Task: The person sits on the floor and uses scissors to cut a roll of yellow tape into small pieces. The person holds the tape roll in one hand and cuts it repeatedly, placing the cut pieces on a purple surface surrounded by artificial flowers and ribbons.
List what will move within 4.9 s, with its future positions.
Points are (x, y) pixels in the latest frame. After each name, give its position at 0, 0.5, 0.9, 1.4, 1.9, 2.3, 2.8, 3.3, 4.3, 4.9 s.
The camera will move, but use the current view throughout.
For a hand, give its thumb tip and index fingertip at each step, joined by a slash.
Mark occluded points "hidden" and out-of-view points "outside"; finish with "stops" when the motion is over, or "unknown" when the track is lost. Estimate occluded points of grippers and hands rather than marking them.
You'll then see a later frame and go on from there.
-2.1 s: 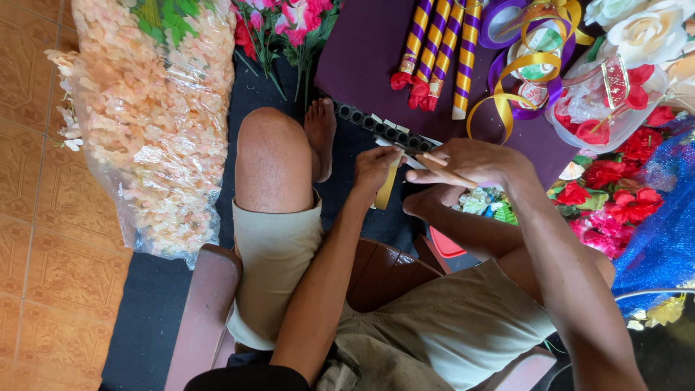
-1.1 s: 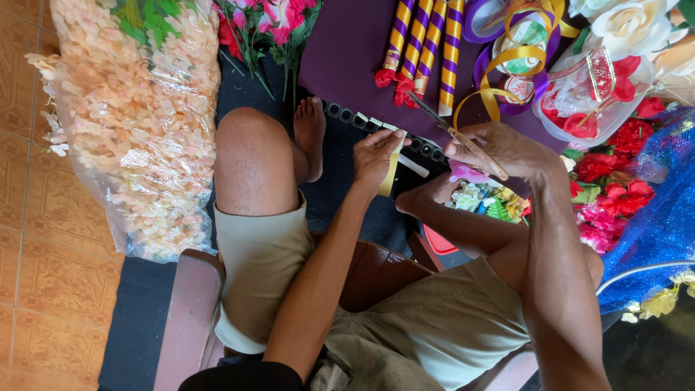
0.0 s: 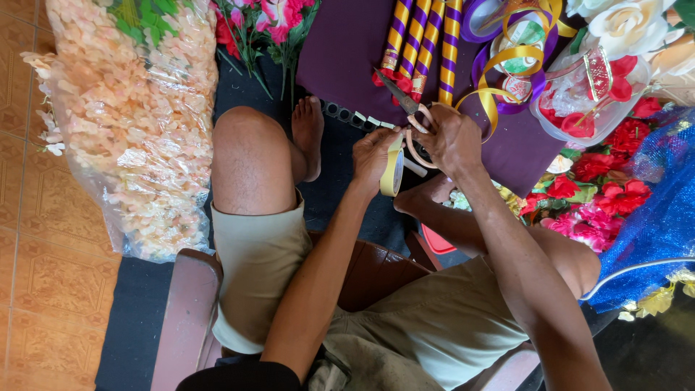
yellow tape roll: (392, 173) (397, 172) (396, 172) (388, 177) (387, 176) (384, 176) (385, 176) (385, 176) (385, 178) (378, 184)
scissors with peach handles: (417, 115) (416, 111) (415, 113) (432, 135) (460, 169) (437, 157) (428, 150) (426, 149) (426, 149) (433, 157)
left hand: (403, 131)/(400, 133) (402, 131)/(401, 134) (402, 135)/(399, 133) (404, 139)/(402, 137) (401, 137)/(400, 138) (402, 136)/(400, 137) (403, 136)/(401, 138) (404, 138)/(401, 140) (403, 139)/(401, 140) (400, 150)/(396, 150)
right hand: (415, 131)/(428, 129) (413, 131)/(428, 130) (413, 131)/(429, 130) (417, 160)/(435, 161) (437, 191)/(454, 179) (416, 172)/(438, 166) (408, 165)/(432, 165) (423, 160)/(430, 153) (427, 156)/(437, 147) (423, 172)/(438, 166)

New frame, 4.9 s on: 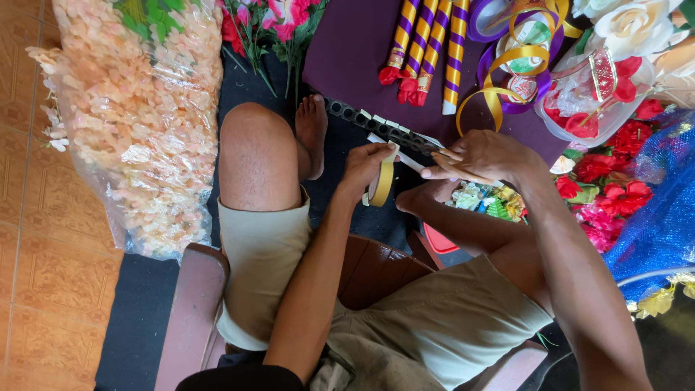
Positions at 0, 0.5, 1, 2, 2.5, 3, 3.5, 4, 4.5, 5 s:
yellow tape roll: (382, 182) (409, 174) (410, 172) (414, 173) (410, 172) (411, 172) (408, 176) (411, 177) (401, 189) (402, 191)
scissors with peach handles: (439, 155) (471, 132) (468, 132) (436, 116) (436, 114) (435, 115) (435, 121) (432, 149) (433, 159) (432, 171)
left hand: (404, 148)/(401, 148) (419, 136)/(418, 137) (424, 133)/(420, 135) (421, 133)/(413, 133) (420, 131)/(412, 132) (418, 130)/(409, 131) (418, 132)/(411, 134) (421, 132)/(416, 138) (429, 134)/(421, 139) (423, 133)/(419, 137)
right hand: (428, 169)/(443, 164) (460, 150)/(465, 152) (458, 152)/(465, 153) (429, 134)/(452, 131) (432, 130)/(454, 127) (430, 132)/(453, 131) (434, 140)/(449, 143) (405, 172)/(417, 173) (403, 170)/(421, 179) (403, 182)/(418, 196)

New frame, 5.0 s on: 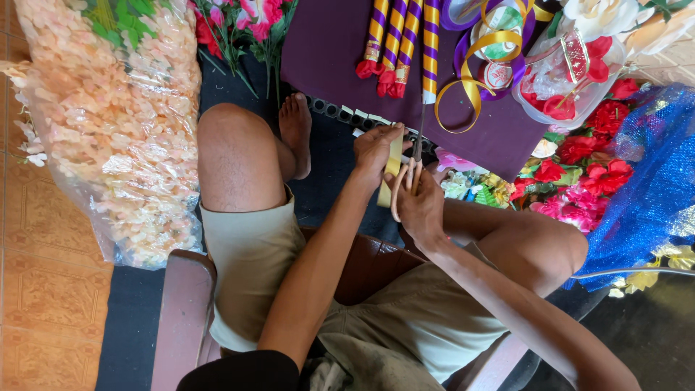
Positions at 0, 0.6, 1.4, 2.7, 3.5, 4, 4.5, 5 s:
yellow tape roll: (388, 184) (387, 197) (384, 197) (391, 188) stops
scissors with peach handles: (415, 161) (417, 173) (409, 169) (450, 171) (440, 151) (433, 142) stops
right hand: (387, 174)/(403, 187) (386, 182)/(398, 201) (385, 183)/(397, 194) (451, 173)/(448, 174) (424, 169)/(435, 157) (427, 160)/(436, 149) (422, 160)/(431, 151) (438, 151)/(441, 143)

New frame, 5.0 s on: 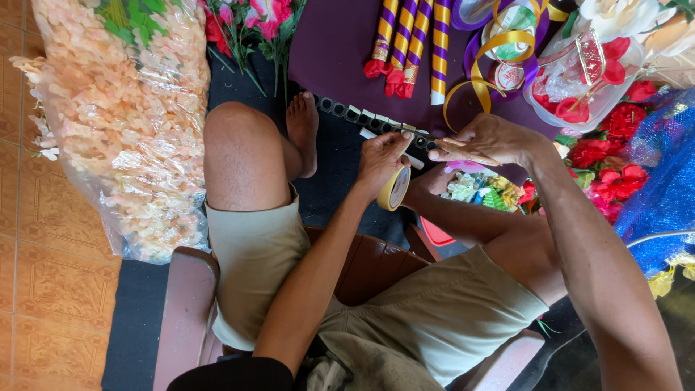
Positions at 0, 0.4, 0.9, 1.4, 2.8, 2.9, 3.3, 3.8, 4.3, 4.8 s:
yellow tape roll: (394, 187) (394, 187) (394, 188) (385, 194) (408, 185) stops
scissors with peach handles: (441, 143) (441, 143) (440, 145) (440, 151) (446, 111) stops
right hand: (446, 154)/(450, 146) (446, 154)/(449, 150) (439, 157)/(446, 150) (434, 166)/(449, 156) (441, 130)/(466, 127) (441, 129)/(466, 128) (438, 130)/(461, 130) stops

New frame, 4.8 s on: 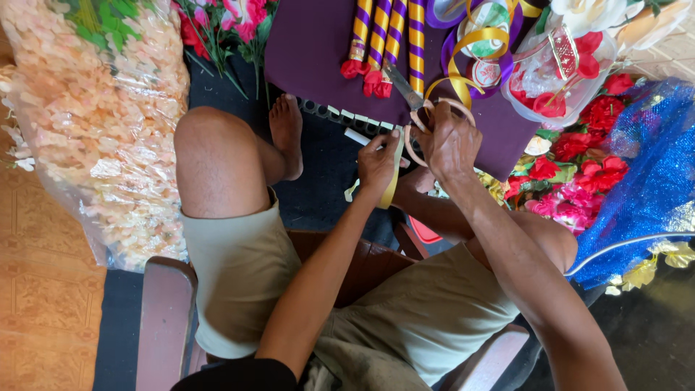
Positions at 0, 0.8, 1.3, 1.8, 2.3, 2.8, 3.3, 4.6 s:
yellow tape roll: (389, 187) (403, 180) (388, 184) (388, 185) (387, 186) (386, 187) (379, 197) (403, 187)
scissors with peach handles: (420, 108) (458, 168) (439, 155) (432, 150) (434, 149) (432, 150) (434, 162) (475, 143)
left hand: (400, 131)/(403, 139) (404, 135)/(404, 139) (406, 136)/(406, 141) (405, 138)/(405, 142) (405, 139)/(405, 143) (399, 138)/(402, 141) (398, 152)/(401, 154) (418, 136)/(420, 145)
right hand: (416, 132)/(439, 124) (440, 188)/(455, 177) (424, 172)/(439, 175) (422, 167)/(432, 157) (432, 164)/(439, 158) (423, 167)/(435, 162) (429, 174)/(441, 168) (465, 162)/(483, 172)

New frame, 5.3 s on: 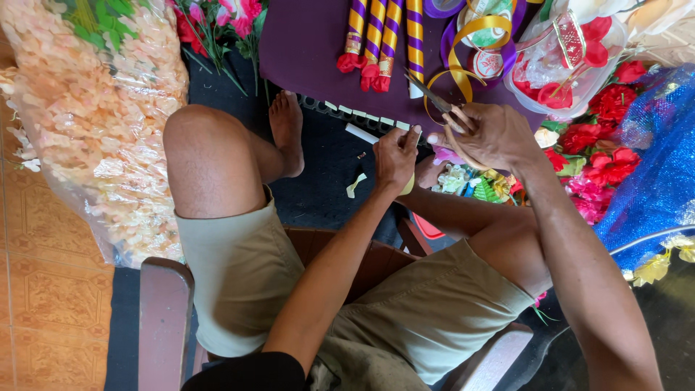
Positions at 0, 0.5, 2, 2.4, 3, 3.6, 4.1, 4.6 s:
yellow tape roll: (407, 180) (411, 180) (407, 183) (408, 183) (405, 182) (407, 184) (408, 184) (391, 200)
scissors with peach handles: (451, 114) (448, 134) (446, 149) (477, 180) (453, 158) (451, 156) (454, 154) (453, 167)
left hand: (418, 126)/(416, 138) (421, 128)/(421, 136) (421, 134)/(428, 141) (417, 138)/(419, 142) (419, 139)/(421, 144) (422, 141)/(422, 146) (423, 142)/(425, 145) (413, 160)/(412, 162)
right hand: (444, 133)/(462, 134) (425, 161)/(442, 163) (441, 162)/(442, 162) (470, 192)/(481, 203) (449, 171)/(447, 171) (452, 167)/(449, 166) (459, 163)/(460, 160) (450, 180)/(458, 171)

